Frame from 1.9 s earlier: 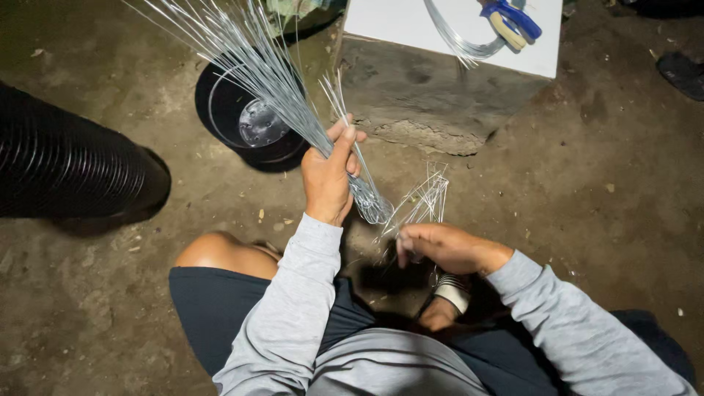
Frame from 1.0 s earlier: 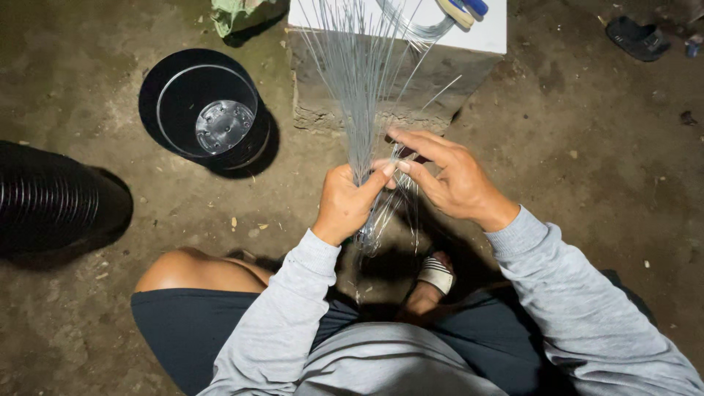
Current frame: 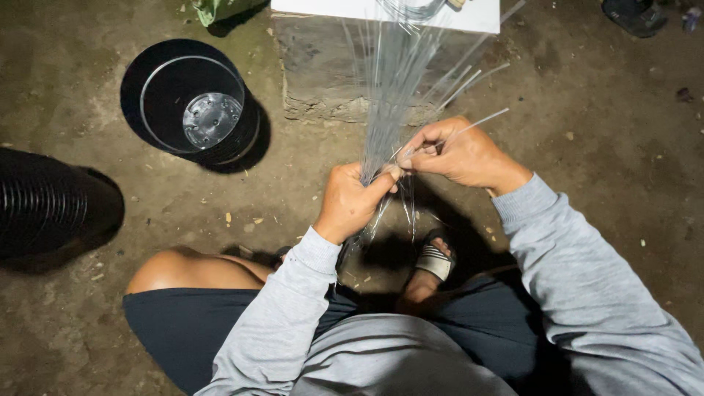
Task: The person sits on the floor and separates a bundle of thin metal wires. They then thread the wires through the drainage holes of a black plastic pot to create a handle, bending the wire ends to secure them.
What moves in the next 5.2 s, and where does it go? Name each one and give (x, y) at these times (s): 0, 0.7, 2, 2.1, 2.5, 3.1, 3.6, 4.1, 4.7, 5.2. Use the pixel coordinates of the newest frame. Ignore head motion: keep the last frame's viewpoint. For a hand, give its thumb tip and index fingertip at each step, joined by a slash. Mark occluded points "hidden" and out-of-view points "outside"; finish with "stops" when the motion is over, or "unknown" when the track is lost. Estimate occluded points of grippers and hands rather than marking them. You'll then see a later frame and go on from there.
bundle of thin metal wires: (382, 126) (368, 136) (292, 122) (294, 124) (317, 128) (327, 127) (324, 131) stops
few thin wire strands: (405, 156) (386, 153) hidden hidden hidden hidden hidden hidden hidden hidden
left hand: (395, 173)/(397, 176) (377, 166)/(381, 177) (334, 133)/(324, 121) (334, 133)/(325, 123) (343, 142)/(334, 129) (359, 144)/(349, 132) stops
right hand: (409, 163)/(402, 159) (385, 175)/(395, 174) (359, 210)/(361, 190) (360, 206)/(364, 187) (375, 189)/(372, 184) (387, 162)/(378, 160) (390, 157)/(380, 159) (391, 154)/(382, 153) (392, 152)/(381, 154) (400, 160)/(384, 148)

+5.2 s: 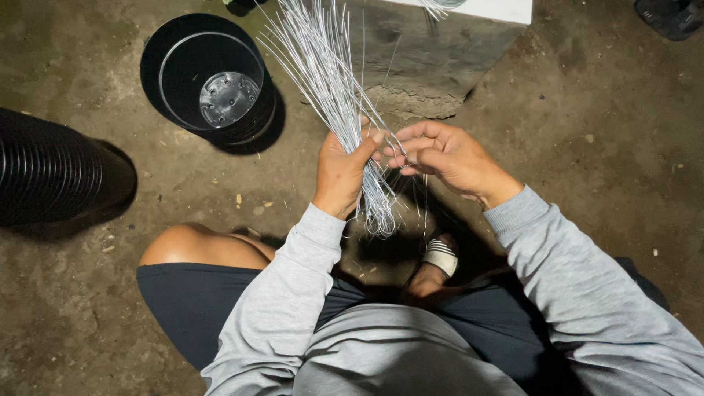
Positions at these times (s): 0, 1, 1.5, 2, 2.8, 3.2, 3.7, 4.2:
bundle of thin metal wires: (343, 121) (343, 120) (339, 116) (263, 104) (265, 96) (268, 93) (295, 99) (313, 110)
hooked wire strands: (372, 112) (369, 113) (366, 114) (343, 105) outside outside (352, 10) (352, 10)
left hand: (378, 136)/(367, 121) (382, 140)/(370, 131) (368, 130)/(367, 133) (293, 102)/(296, 107) (294, 98)/(298, 93) (296, 98)/(300, 88) (317, 106)/(317, 83) (319, 121)/(331, 96)
right hand: (415, 152)/(400, 138) (399, 151)/(389, 149) (401, 151)/(393, 157) (443, 142)/(437, 148) (404, 16)/(404, 19) (388, 5)/(397, 11) (387, 131)/(384, 122) (356, 153)/(351, 140)

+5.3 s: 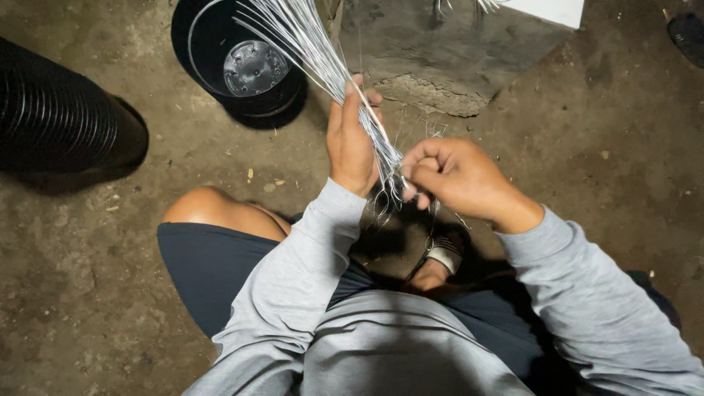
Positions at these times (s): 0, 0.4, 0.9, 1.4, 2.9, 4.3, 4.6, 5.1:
bundle of thin metal wires: (343, 90) (321, 88) (315, 86) (278, 98) (376, 99) (418, 108) (416, 109) (427, 117)
few thin wire strands: hidden hidden hidden (407, 120) (407, 133) (434, 144) (435, 145) (440, 150)
left hand: (348, 89)/(364, 77) (321, 95)/(347, 84) (326, 101)/(350, 90) (292, 81)/(310, 82) (407, 127)/(418, 133) (435, 151)/(434, 163) (436, 152)/(438, 159) (441, 156)/(438, 170)
right hand: (411, 173)/(406, 176) (392, 187)/(394, 186) (399, 174)/(406, 175) (478, 168)/(482, 188) (450, 146)/(456, 86) (446, 136)/(447, 107) (444, 140)/(446, 104) (452, 148)/(446, 147)

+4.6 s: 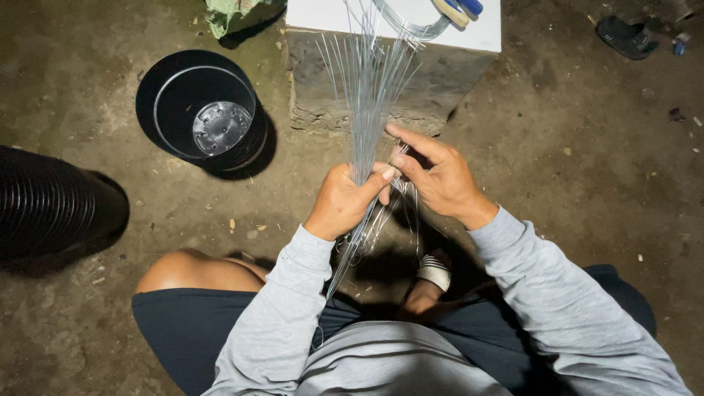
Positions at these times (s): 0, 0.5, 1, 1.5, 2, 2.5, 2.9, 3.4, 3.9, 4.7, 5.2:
bundle of thin metal wires: (364, 137) (376, 143) (389, 153) (374, 150) (276, 126) (287, 136) (311, 139) (331, 135) (321, 137) (314, 136) (314, 137)
few thin wire strands: (389, 167) (395, 171) (405, 178) (369, 219) hidden hidden hidden hidden hidden hidden hidden
left hand: (390, 173)/(395, 179) (394, 177)/(396, 189) (402, 183)/(392, 203) (382, 177)/(383, 197) (306, 135)/(312, 110) (313, 150)/(321, 113) (340, 156)/(345, 121) (348, 146)/(349, 134) (347, 146)/(344, 135) (338, 150)/(323, 128) (339, 150)/(325, 134)
right hand: (397, 161)/(392, 128) (406, 167)/(401, 166) (412, 177)/(413, 172) (388, 180)/(397, 178) (434, 146)/(446, 133) (373, 188)/(360, 184) (366, 187)/(360, 181) (373, 189)/(362, 184) (371, 180)/(373, 175) (392, 180)/(397, 177) (396, 162)/(397, 161)

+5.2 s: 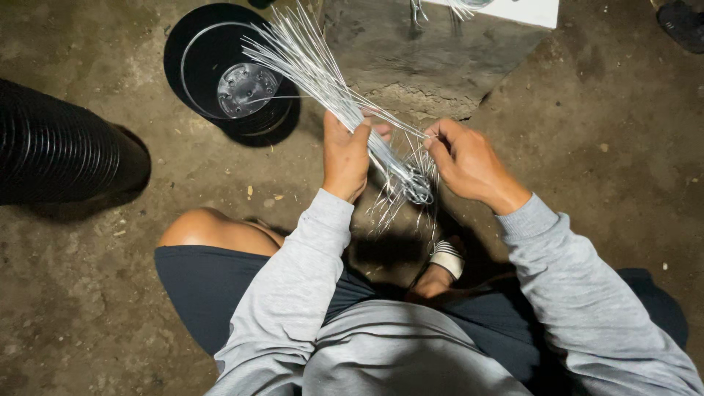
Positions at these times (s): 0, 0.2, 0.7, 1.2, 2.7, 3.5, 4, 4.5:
bundle of thin metal wires: (343, 108) (308, 102) (317, 102) (280, 95) (375, 114) (391, 125) (413, 142) (386, 127)
few thin wire strands: (385, 117) (382, 104) (382, 77) (334, 121) (418, 145) (425, 150) (440, 164) (406, 163)
left hand: (368, 123)/(355, 105) (334, 112)/(314, 90) (376, 112)/(382, 105) (324, 90)/(329, 81) (420, 146)/(421, 149) (421, 154)/(420, 162) (431, 170)/(421, 179) (406, 152)/(403, 169)
right hand: (427, 141)/(429, 140) (454, 136)/(453, 136) (423, 147)/(414, 152) (387, 203)/(385, 213) (431, 135)/(430, 104) (435, 146)/(428, 143) (449, 165)/(456, 165) (411, 166)/(419, 158)

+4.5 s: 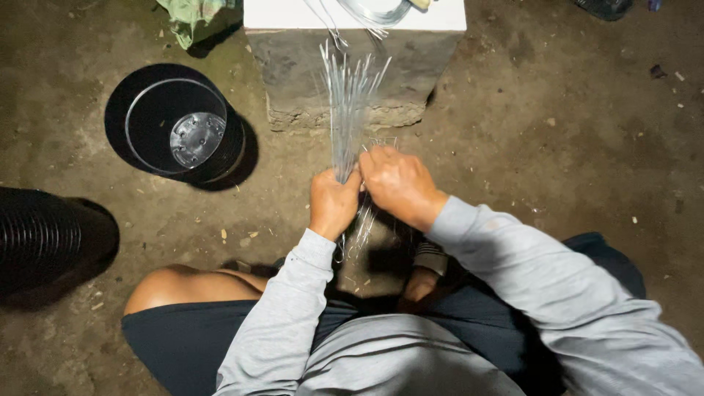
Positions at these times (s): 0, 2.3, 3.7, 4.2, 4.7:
bundle of thin metal wires: (344, 143) hidden (384, 15) stops
bent wire strands: hidden hidden (336, 214) (330, 216) (344, 182)
left hand: (360, 166)/(361, 181) (277, 133)/(288, 126) (339, 241)/(333, 237) (314, 197)/(306, 197) (334, 167)/(336, 151)
right hand: (366, 178)/(371, 169) (392, 39)/(400, 37) (362, 232)/(358, 227) (332, 200)/(332, 194) (351, 177)/(348, 186)

